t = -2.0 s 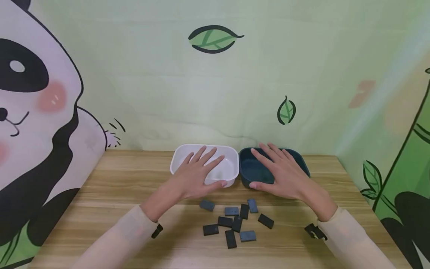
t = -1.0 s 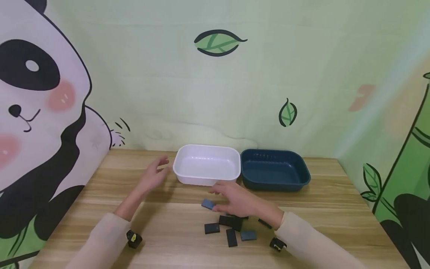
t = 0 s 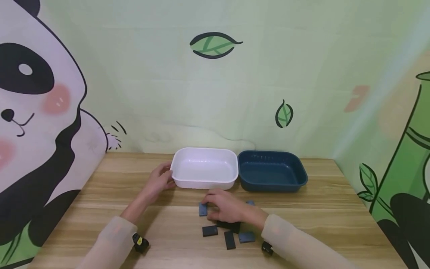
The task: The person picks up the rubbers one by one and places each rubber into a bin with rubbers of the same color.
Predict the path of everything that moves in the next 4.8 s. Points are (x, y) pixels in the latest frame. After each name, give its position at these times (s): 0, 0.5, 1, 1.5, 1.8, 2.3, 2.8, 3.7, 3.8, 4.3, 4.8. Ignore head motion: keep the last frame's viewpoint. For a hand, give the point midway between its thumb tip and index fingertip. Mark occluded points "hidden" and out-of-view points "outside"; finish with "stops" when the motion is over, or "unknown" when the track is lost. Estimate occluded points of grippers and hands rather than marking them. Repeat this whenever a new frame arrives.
blue-gray rectangular rubber: (203, 210) (202, 210) (196, 185) (194, 160) (193, 165) stops
right hand: (203, 204) (201, 204) (198, 182) (195, 158) (194, 162) (194, 164) (194, 163) (195, 163) (197, 165) (220, 186) (243, 201)

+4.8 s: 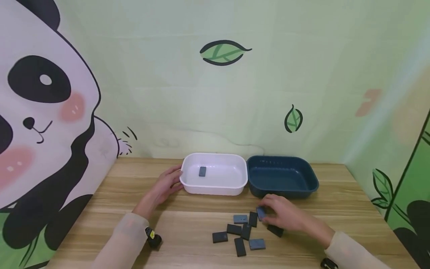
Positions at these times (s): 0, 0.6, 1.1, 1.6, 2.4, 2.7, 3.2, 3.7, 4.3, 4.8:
blue-gray rectangular rubber: (261, 214) (261, 213) (260, 213) (254, 205) (220, 170) (219, 170) stops
right hand: (253, 206) (254, 207) (253, 206) (248, 199) (218, 167) (216, 166) (215, 168) (214, 169) (215, 168) (219, 177)

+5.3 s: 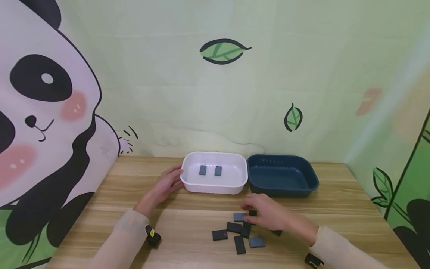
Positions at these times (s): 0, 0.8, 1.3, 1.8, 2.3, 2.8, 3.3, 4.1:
blue-gray rectangular rubber: (240, 217) (234, 217) (229, 216) (229, 216) (229, 215) (223, 208) (208, 178) (201, 179)
right hand: (238, 207) (234, 210) (223, 209) (224, 209) (225, 209) (220, 202) (207, 175) (201, 177)

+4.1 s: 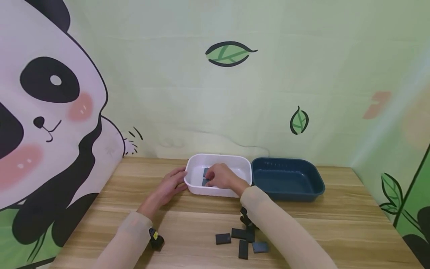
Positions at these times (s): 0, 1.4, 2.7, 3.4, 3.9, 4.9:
right hand: (204, 179) (203, 177) (250, 211) (257, 239) (252, 239) (248, 241)

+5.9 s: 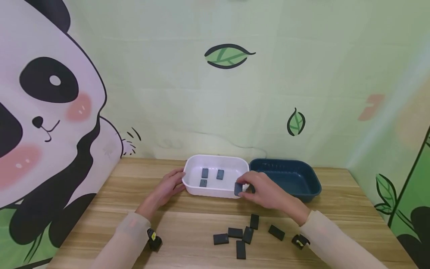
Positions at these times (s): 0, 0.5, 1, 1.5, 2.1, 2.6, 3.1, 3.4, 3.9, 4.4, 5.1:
blue-gray rectangular rubber: (239, 189) (222, 178) (218, 182) stops
left hand: (185, 167) (185, 167) (185, 168) (185, 168) (184, 168) (184, 169) (185, 169) (184, 168) (185, 168) (185, 165) (211, 190)
right hand: (233, 186) (219, 175) (214, 177) (213, 178) (213, 180) (213, 180) (213, 180) (213, 177) (215, 170) (230, 161) (284, 160)

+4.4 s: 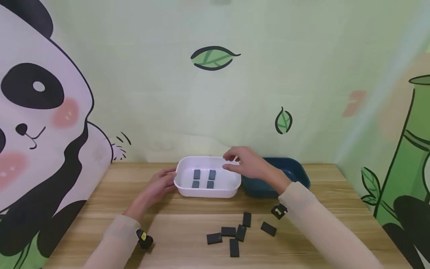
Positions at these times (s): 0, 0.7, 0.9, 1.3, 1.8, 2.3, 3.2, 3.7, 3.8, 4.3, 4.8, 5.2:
black rectangular rubber: (214, 238) (214, 238) (214, 238) (215, 238) (215, 239) (215, 242) (214, 241) (232, 209) (238, 202) (248, 172) (258, 166) (257, 168)
left hand: (177, 168) (202, 191) (210, 210) (220, 226) (220, 230) (215, 235) (214, 233) (231, 202) (237, 196) (247, 169) (255, 162) (255, 165)
right hand: (220, 161) (273, 158) (287, 159) (296, 165) (294, 167) (292, 169) stops

